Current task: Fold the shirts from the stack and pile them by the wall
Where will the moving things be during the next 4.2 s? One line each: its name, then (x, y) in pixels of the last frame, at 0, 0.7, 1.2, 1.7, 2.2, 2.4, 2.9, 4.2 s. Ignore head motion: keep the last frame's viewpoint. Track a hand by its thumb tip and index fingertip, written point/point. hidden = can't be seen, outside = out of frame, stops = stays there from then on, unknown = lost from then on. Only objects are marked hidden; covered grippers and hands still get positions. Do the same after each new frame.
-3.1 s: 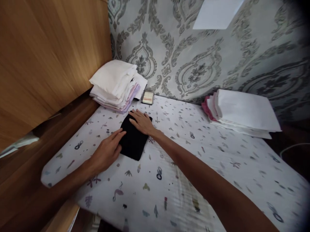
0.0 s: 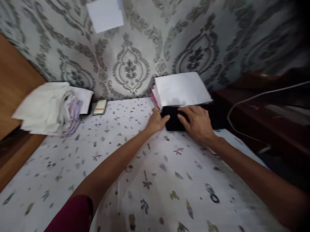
cream sleeveless shirt with lace trim: (41, 103) (43, 102) (66, 115) (109, 226) outside (67, 196) (91, 177) (111, 168)
left hand: (167, 117)/(160, 112) (40, 115)/(38, 113) (76, 136)/(74, 142) unknown
right hand: (180, 116)/(178, 111) (164, 128)/(160, 126) (114, 146)/(111, 145) (153, 171)/(153, 165) unknown

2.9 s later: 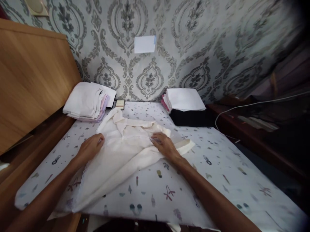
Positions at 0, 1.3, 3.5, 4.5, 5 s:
cream sleeveless shirt with lace trim: (124, 151) (132, 149) (133, 143) (134, 144) (140, 141)
left hand: (103, 140)/(103, 142) (110, 131)/(114, 132) (115, 115)/(113, 113) (117, 118)/(117, 115) (137, 174)/(146, 170)
right hand: (152, 141)/(150, 139) (175, 126)/(170, 124) (165, 132)/(161, 129) (182, 129)/(181, 126) (191, 135)/(196, 136)

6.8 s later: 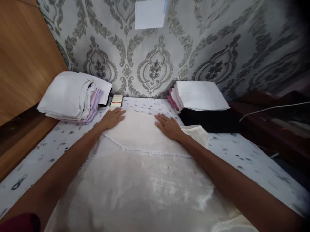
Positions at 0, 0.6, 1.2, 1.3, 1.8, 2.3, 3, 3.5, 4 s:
cream sleeveless shirt with lace trim: (140, 171) (139, 178) (140, 176) (140, 177) (144, 175) (150, 174) (145, 175) (140, 175) (142, 185)
left hand: (123, 116)/(125, 111) (111, 144)/(114, 134) (104, 203)/(117, 179) (103, 202)/(116, 179) (105, 199)/(116, 179) (105, 198)/(116, 176) (123, 122)/(124, 114) (126, 113)/(126, 113) (112, 134)/(114, 134)
right hand: (157, 123)/(155, 116) (193, 148)/(188, 139) (236, 194)/(232, 171) (239, 196)/(233, 175) (206, 135)/(204, 130) (205, 129)/(203, 128) (200, 134)/(200, 131) (207, 137)/(205, 133) (217, 146)/(211, 145)

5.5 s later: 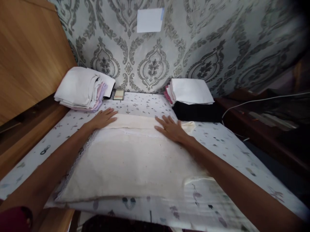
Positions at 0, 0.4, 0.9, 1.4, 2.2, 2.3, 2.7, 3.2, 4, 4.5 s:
cream sleeveless shirt with lace trim: (136, 155) (140, 153) (138, 155) (144, 155) (144, 142) (145, 140) (145, 137) (142, 136) (142, 136) (146, 137)
left hand: (116, 117)/(117, 111) (114, 117)/(115, 111) (109, 124)/(109, 116) (85, 184)/(98, 178) unknown
right hand: (157, 126)/(157, 118) (181, 128)/(184, 121) (204, 135)/(200, 126) (199, 190)/(188, 172) (200, 163)/(198, 162) (202, 157)/(201, 157) (194, 146)/(194, 146) (159, 139)/(161, 140) (161, 136)/(160, 133) (166, 137)/(163, 130)

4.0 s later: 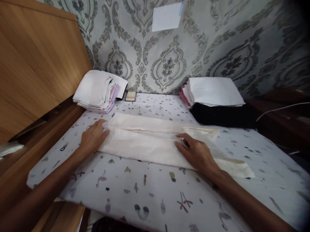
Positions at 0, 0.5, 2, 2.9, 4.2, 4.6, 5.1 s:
cream sleeveless shirt with lace trim: (155, 140) (159, 141) (154, 141) (158, 141) (154, 144) (161, 146) (148, 137)
left hand: (108, 129)/(107, 123) (122, 139)/(122, 126) (151, 142)/(147, 126) (151, 143)/(148, 127) (211, 131)/(215, 130) (207, 115)/(209, 109) (157, 116)/(159, 112)
right hand: (177, 142)/(176, 138) (183, 143)/(178, 135) (161, 133)/(163, 123) (196, 134)/(198, 126) (247, 172)/(258, 181) (250, 158)/(258, 148) (158, 145)/(153, 144)

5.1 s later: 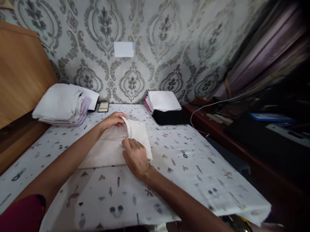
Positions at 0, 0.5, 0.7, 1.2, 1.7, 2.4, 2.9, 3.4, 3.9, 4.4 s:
cream sleeveless shirt with lace trim: (119, 142) (116, 143) (117, 143) (114, 143) (117, 144) (113, 144) (110, 145) (112, 144) (113, 145) (116, 144)
left hand: (126, 123)/(127, 119) (123, 123)/(121, 124) (121, 126)/(121, 126) (133, 147)/(131, 128) (129, 156)/(128, 128) (128, 157)/(127, 131) (127, 157)/(126, 131) (125, 157)/(126, 131) (117, 159)/(126, 133) (117, 159)/(125, 133)
right hand: (127, 147)/(123, 147) (118, 153)/(117, 155) (119, 155)/(117, 157) (139, 128)/(136, 128) (139, 120)/(136, 122) (148, 151)/(143, 146) (141, 172)/(141, 160) (144, 174)/(144, 164) (149, 173)/(147, 165) (139, 143)/(141, 140)

